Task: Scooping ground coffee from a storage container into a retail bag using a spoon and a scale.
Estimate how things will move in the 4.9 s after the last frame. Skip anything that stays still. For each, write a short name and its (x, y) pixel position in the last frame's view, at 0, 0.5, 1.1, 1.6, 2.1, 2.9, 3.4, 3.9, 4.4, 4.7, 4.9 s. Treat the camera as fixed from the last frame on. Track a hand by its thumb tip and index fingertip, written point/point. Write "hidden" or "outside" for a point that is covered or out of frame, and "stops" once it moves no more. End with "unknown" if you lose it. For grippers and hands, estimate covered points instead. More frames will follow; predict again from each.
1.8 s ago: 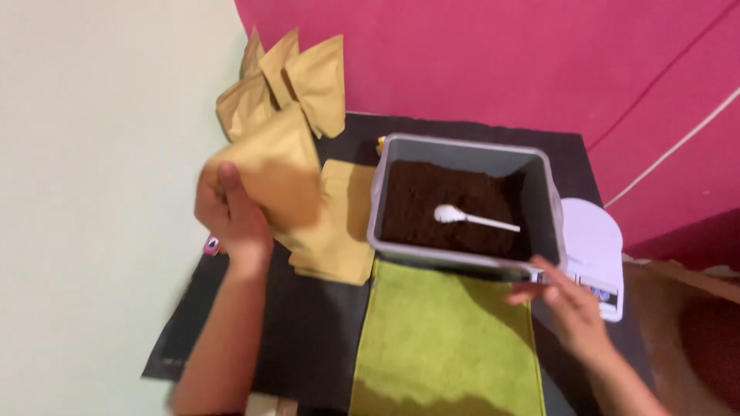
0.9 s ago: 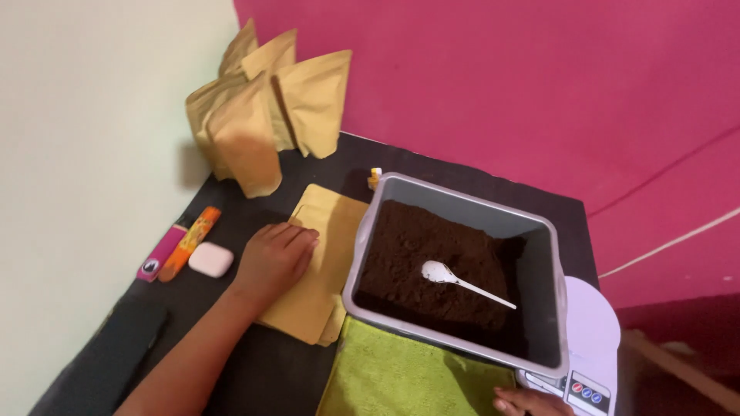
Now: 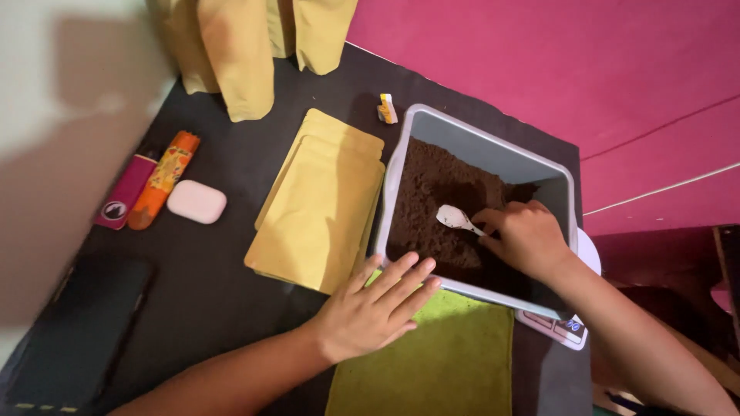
white plastic spoon: (474, 229) (479, 175) (461, 152) (425, 148) (479, 163) (525, 216) (521, 210) (507, 269) (492, 263) (467, 272) (464, 247)
left hand: (417, 322)/(438, 280) (426, 331)/(441, 290) (424, 331)/(419, 301) (417, 322)/(416, 300) (425, 317)/(418, 299) (423, 311)/(412, 299) (435, 275)/(442, 271) (440, 272)/(464, 256) (396, 285)/(436, 279) (405, 297)/(430, 283) (401, 300)/(429, 283)
right hand: (484, 240)/(476, 220) (489, 181)/(501, 187) (485, 156)/(475, 155) (442, 152)/(443, 160) (501, 165)/(504, 173) (572, 216)/(561, 227) (553, 214)/(552, 225) (514, 267)/(514, 272) (492, 270)/(482, 270) (483, 271)/(476, 272) (481, 245)/(479, 245)

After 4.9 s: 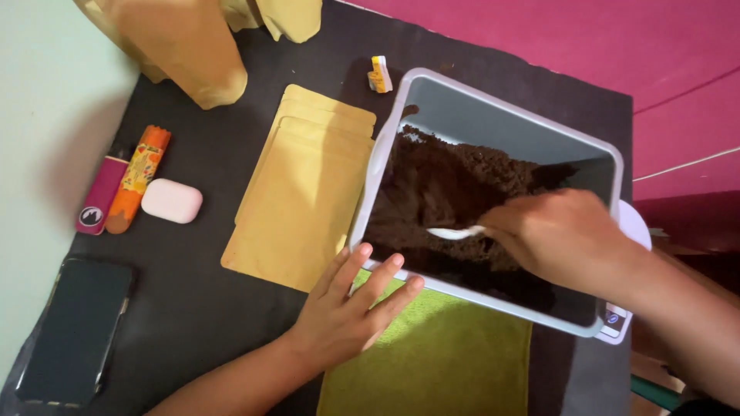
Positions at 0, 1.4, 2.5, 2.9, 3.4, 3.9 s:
white plastic spoon: (472, 231) (452, 163) (419, 145) (429, 109) (422, 119) (425, 131)
right hand: (487, 232)/(487, 230) (468, 166)/(469, 156) (439, 144)/(440, 151) (456, 121)/(436, 107) (442, 127)/(444, 121) (449, 141)/(445, 143)

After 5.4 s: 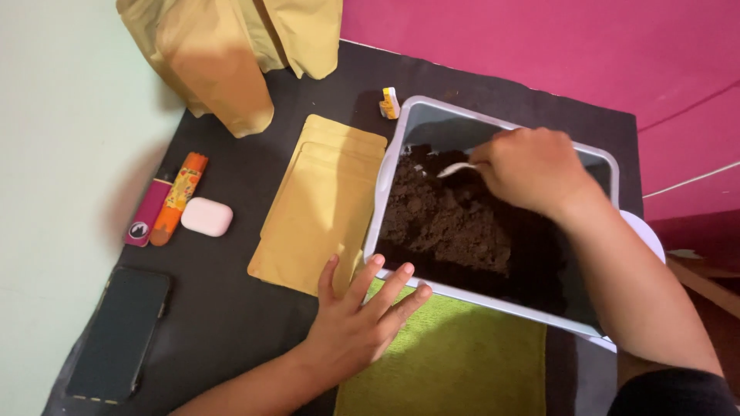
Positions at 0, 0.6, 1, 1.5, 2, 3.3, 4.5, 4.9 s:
white plastic spoon: (465, 165) (424, 202) (431, 178) (425, 248) (478, 179) (546, 241) (544, 164) (519, 173)
left hand: (396, 306)/(427, 287) (393, 303)/(425, 285) (394, 300)/(425, 282) (394, 306)/(427, 287) (392, 305)/(427, 287) (410, 309)/(422, 288) stops
right hand: (479, 163)/(473, 164) (443, 197)/(430, 203) (455, 183)/(434, 186) (441, 241)/(426, 254) (506, 178)/(514, 189) (582, 234)/(593, 249) (574, 172)/(575, 182) (548, 176)/(548, 185)

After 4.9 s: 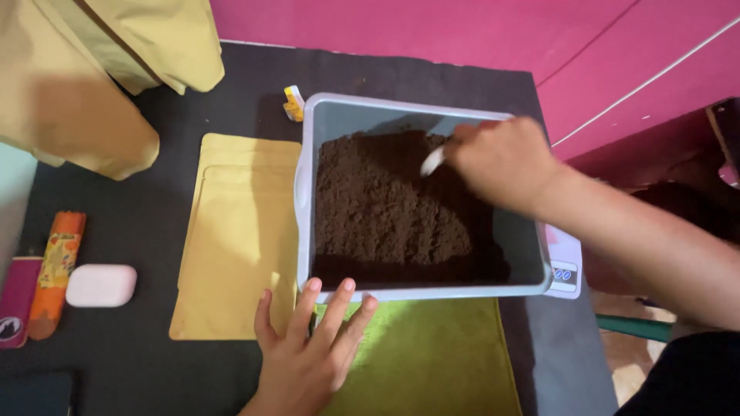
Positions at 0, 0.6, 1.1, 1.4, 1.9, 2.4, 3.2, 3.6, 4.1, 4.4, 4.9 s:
white plastic spoon: (441, 155) (472, 157) (358, 146) (475, 147) (406, 175) (341, 195) (420, 230) (441, 236) (467, 244) (344, 238) (412, 228)
right hand: (468, 153)/(470, 161) (506, 147)/(504, 154) (386, 142)/(383, 145) (518, 153)/(507, 156) (416, 169)/(424, 172) (354, 196)/(363, 191) (450, 233)/(444, 237) (438, 248)/(428, 264) (504, 239)/(500, 249) (379, 238)/(370, 237) (441, 221)/(442, 230)

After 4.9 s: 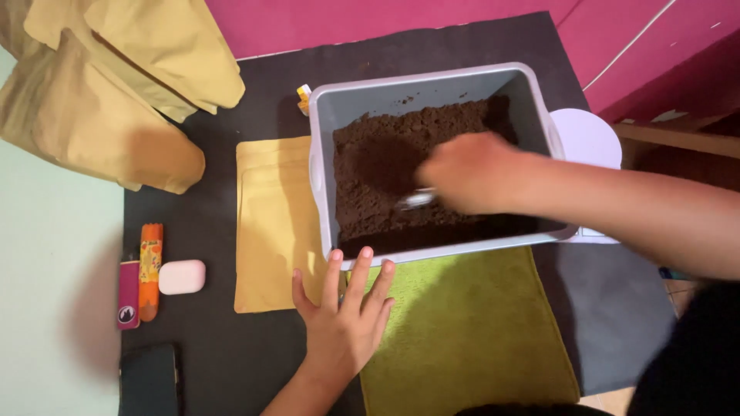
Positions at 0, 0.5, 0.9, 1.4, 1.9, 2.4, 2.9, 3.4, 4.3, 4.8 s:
white plastic spoon: (425, 194) (510, 156) (397, 158) (354, 154) (447, 131) (496, 110) (397, 143) (375, 120) (439, 132) (488, 203)
right hand: (452, 182)/(456, 191) (554, 140)/(546, 149) (419, 150)/(420, 154) (379, 145)/(378, 151) (470, 116)/(472, 121) (536, 92)/(530, 101) (399, 143)/(419, 137) (398, 108)/(394, 114) (459, 123)/(466, 122) (512, 189)/(513, 192)

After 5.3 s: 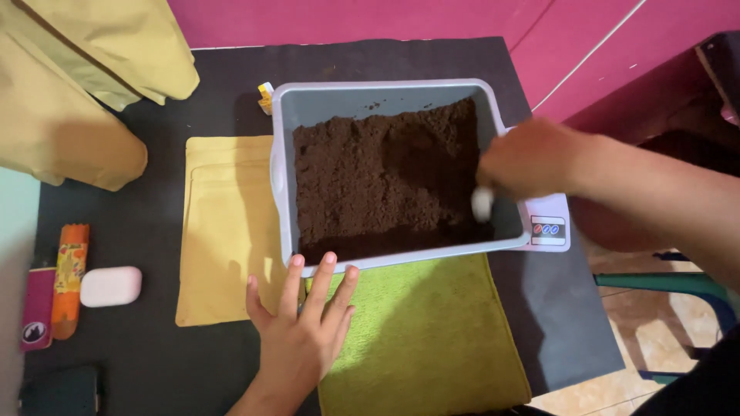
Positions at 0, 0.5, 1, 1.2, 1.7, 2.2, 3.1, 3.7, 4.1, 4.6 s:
white plastic spoon: (484, 196) (468, 115) (389, 124) (463, 114) (344, 149) (340, 156) (366, 209) (329, 233) (471, 214) (331, 128)
right hand: (512, 180)/(498, 194) (512, 109)/(504, 122) (406, 114)/(414, 111) (502, 104)/(499, 107) (365, 141)/(366, 145) (363, 153)/(369, 148) (388, 201)/(396, 204) (345, 222)/(353, 222) (506, 194)/(509, 206) (357, 126)/(350, 127)

